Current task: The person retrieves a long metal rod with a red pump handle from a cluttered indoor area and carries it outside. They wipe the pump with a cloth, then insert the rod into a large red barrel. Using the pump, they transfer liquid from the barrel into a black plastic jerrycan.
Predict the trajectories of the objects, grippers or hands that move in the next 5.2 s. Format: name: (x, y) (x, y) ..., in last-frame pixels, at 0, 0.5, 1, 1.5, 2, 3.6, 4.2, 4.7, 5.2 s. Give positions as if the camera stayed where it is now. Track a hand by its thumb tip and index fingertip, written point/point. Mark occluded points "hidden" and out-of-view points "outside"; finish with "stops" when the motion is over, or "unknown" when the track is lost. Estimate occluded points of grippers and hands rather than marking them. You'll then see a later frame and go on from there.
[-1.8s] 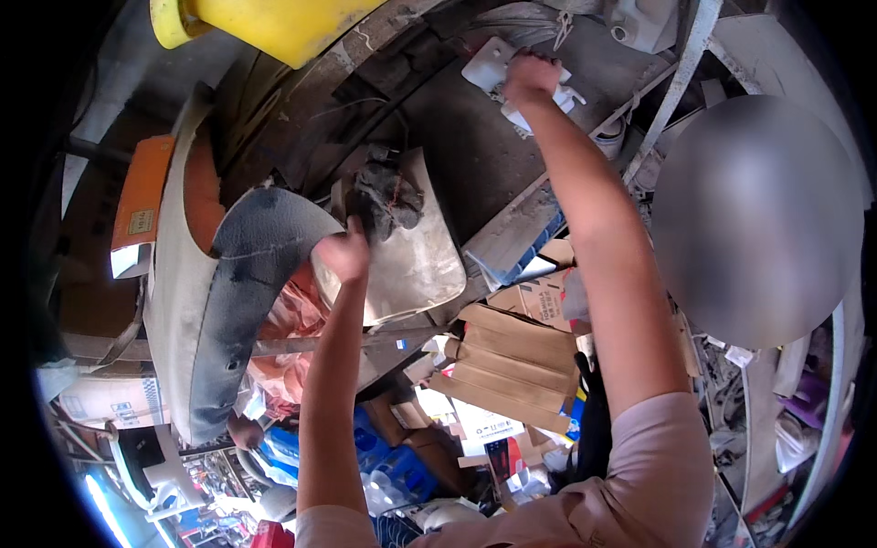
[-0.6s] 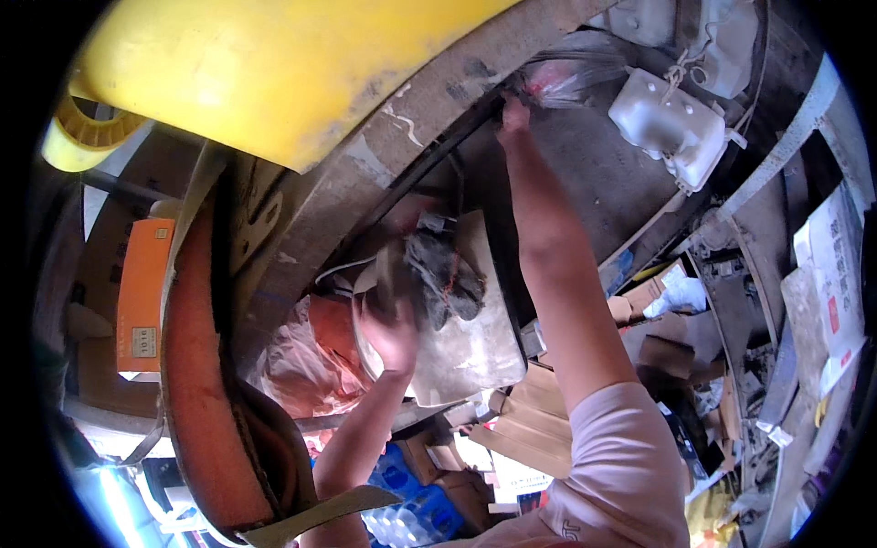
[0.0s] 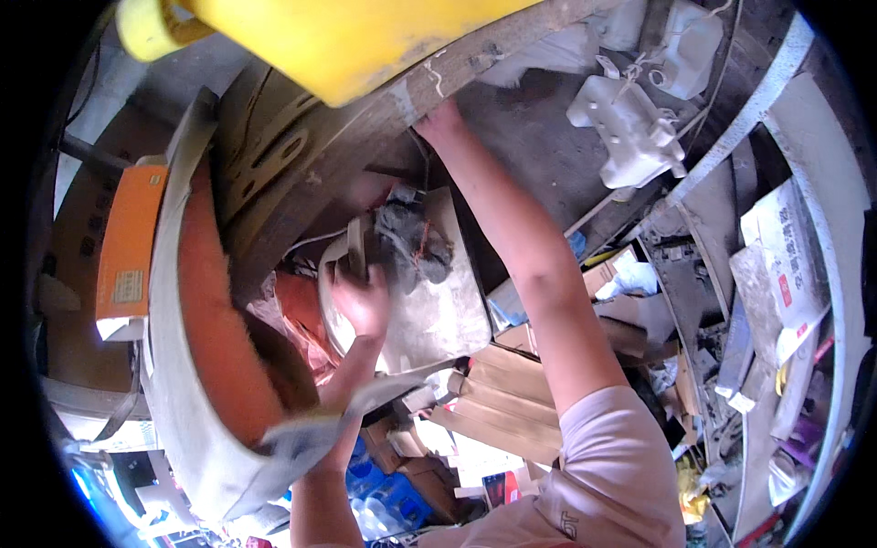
long dusty black rod: (398, 144) (427, 124) (473, 248) (399, 410) (370, 362) (492, 422) (589, 488) (580, 504) (630, 480)
red plastic bag bundle: hidden hidden hidden hidden (214, 407) hidden (320, 315) (316, 313) (382, 287)
dusty beige plastic bag: (541, 52) (600, 86) (671, 231) (760, 316) (666, 284) (713, 486) (725, 532) (706, 540) (726, 544)
grey seat cushion with loose cover: (206, 342) (221, 351) (211, 364) stops
left hand: (368, 267)/(350, 257) (386, 257)/(358, 246) (389, 252)/(358, 243) (371, 237)/(356, 233) (468, 449)/(460, 435) (495, 543)/(496, 536) outside outside outside
right hand: (416, 68)/(411, 58) (448, 82)/(456, 74) (532, 182)/(517, 196) (672, 249)/(651, 276) (536, 265)/(527, 273) (705, 431)/(693, 429) (725, 492)/(725, 478) (711, 501)/(711, 487) (725, 516)/(719, 508)

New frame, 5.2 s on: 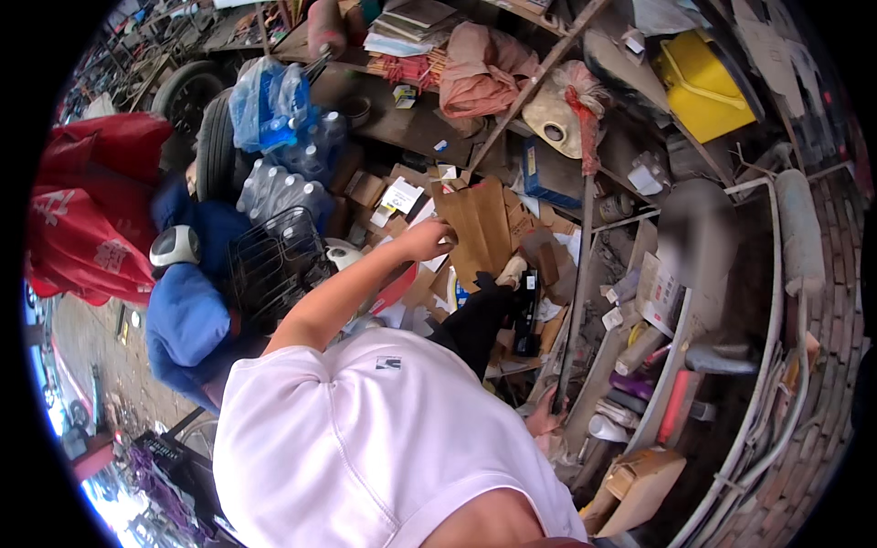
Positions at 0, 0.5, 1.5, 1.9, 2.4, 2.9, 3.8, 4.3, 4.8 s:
long dusty black rod: (584, 260) (543, 56) (329, 54) (231, 170) (177, 219) (74, 227) hidden (54, 300) (86, 311)
dusty beige plastic bag: (551, 449) hidden hidden hidden (437, 217) (357, 195) (106, 267) (67, 262) (63, 245)
left hand: (449, 249)/(453, 244) (369, 266)/(370, 253) (204, 374)/(169, 392) (259, 386)/(228, 405) (285, 415)/(262, 417) (281, 410)/(253, 421) (251, 333)/(254, 323) (185, 348)/(194, 341) (148, 344)/(155, 338)
right hand: (568, 406)/(563, 397) (549, 357)/(562, 359) (535, 216)/(535, 218) (437, 214)/(441, 217) (348, 149)/(355, 180) (239, 116)/(237, 155) (59, 220)/(63, 255) (52, 235)/(57, 261) (65, 236)/(72, 255)

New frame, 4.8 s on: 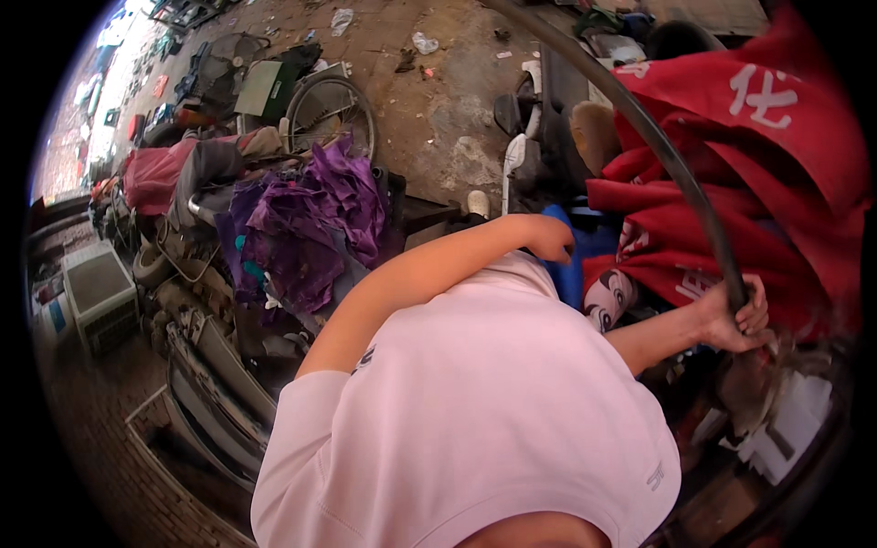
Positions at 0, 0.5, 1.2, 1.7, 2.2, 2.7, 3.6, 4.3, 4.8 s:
long dusty black rod: (644, 123) (645, 82) hidden hidden outside hidden hidden hidden hidden
dusty beige plastic bag: (758, 384) (783, 340) hidden hidden outside hidden hidden hidden hidden
left hand: (565, 264)/(563, 255) (435, 176)/(416, 162) (418, 189)/(419, 197) (375, 126)/(377, 133) outside outside unknown
right hand: (773, 331)/(748, 333) (796, 267)/(768, 273) unknown

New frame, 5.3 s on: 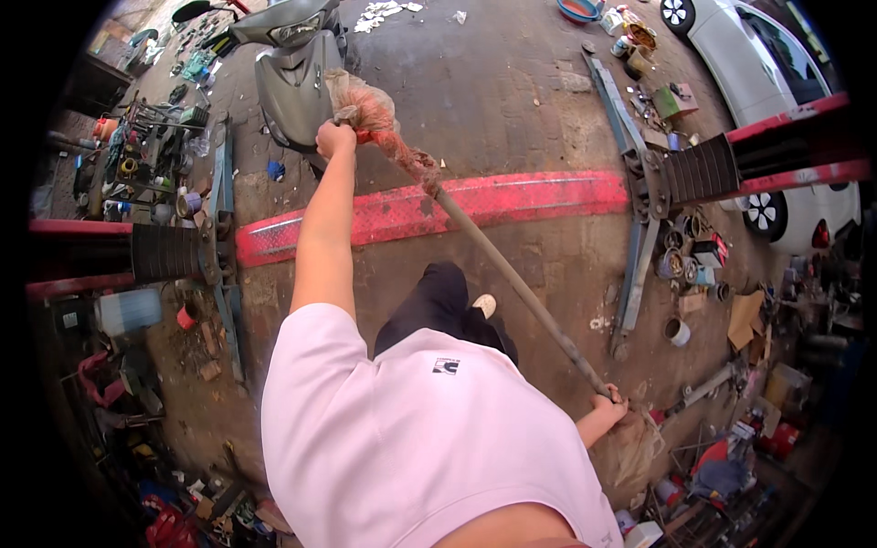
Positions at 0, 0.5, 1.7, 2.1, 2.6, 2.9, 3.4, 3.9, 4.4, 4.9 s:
long dusty black rod: (518, 285) (562, 144) outside outside outside outside outside outside outside outside
red plastic bag bundle: (373, 121) (430, 8) outside outside outside outside outside outside outside outside
dusty beige plastic bag: (628, 449) (698, 291) outside outside outside outside outside outside outside outside
left hand: (344, 122)/(337, 121) (406, 19)/(398, 23) outside outside outside outside outside outside outside outside
right hand: (624, 398)/(616, 405) (679, 247)/(676, 241) outside outside outside outside outside outside outside outside

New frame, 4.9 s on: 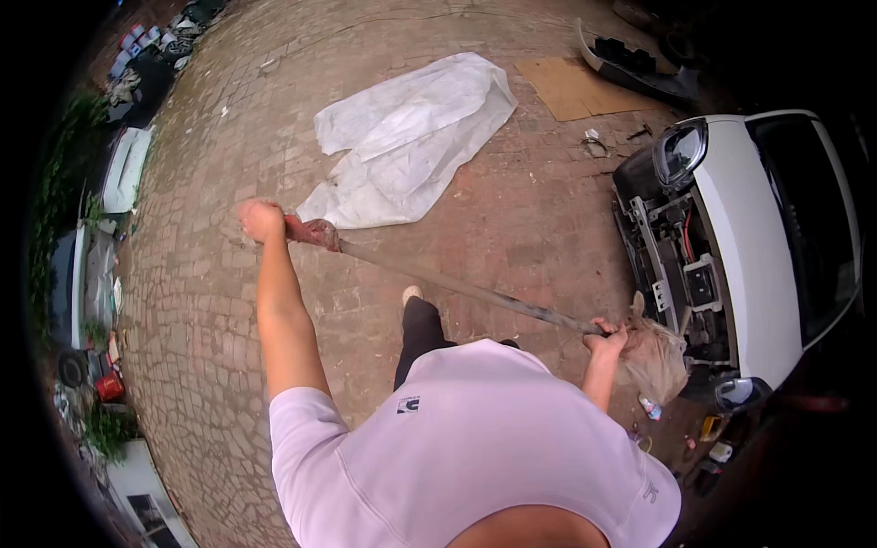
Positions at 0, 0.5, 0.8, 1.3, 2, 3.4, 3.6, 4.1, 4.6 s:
long dusty black rod: (459, 285) (499, 200) (489, 168) (511, 177) (567, 222) (326, 58) (310, 68) (309, 83) (309, 77)
red plastic bag bundle: (295, 227) (349, 95) (346, 63) (366, 40) (378, 43) outside stops
dusty beige plastic bag: (652, 359) (680, 291) (688, 226) (729, 184) (807, 253) (485, 66) (458, 62) (429, 46) (437, 61)
left hand: (270, 205)/(264, 208) (320, 80)/(311, 83) (316, 53)/(309, 56) (333, 39)/(329, 41) (353, 39)/(346, 41) (421, 63)/(424, 61) (402, 69)/(400, 71) (386, 74)/(379, 74) (387, 73)/(382, 73)
right hand: (624, 327)/(615, 334) (656, 256)/(649, 262) (666, 204)/(659, 207) (705, 179)/(701, 180) (773, 243)/(769, 237) (456, 72)/(446, 73) (425, 64)/(417, 67) (419, 52)/(426, 55) (413, 53)/(420, 54)

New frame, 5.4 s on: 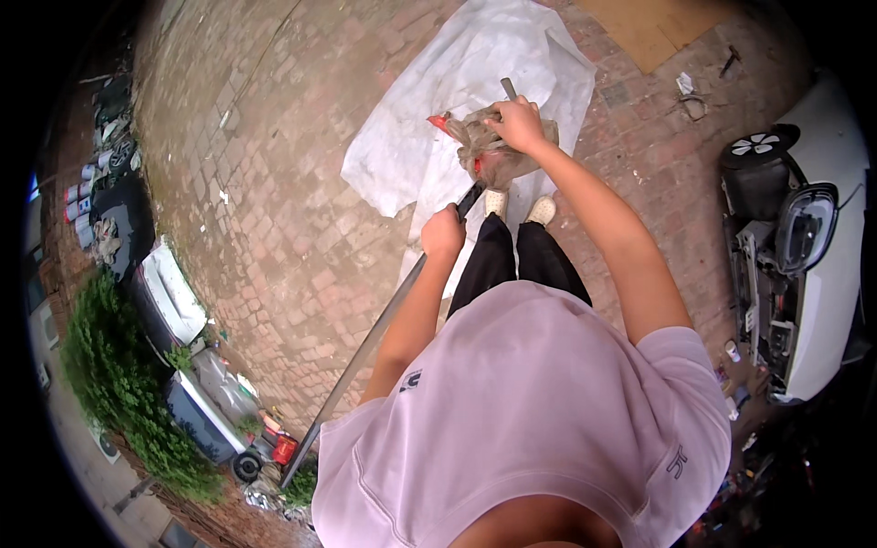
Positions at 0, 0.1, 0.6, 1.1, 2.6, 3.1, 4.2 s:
long dusty black rod: (380, 325) (380, 325) (384, 314) (367, 323) (371, 360) (377, 354) (376, 326)
dusty beige plastic bag: (502, 153) (503, 154) (532, 161) (506, 168) (487, 166) (510, 151) (512, 144)
right hand: (486, 125)/(488, 115) (476, 136)/(478, 126) (464, 151)/(466, 150) (462, 99)/(467, 96) (495, 155)/(501, 149) (479, 164)/(481, 139) (530, 97)/(534, 94)

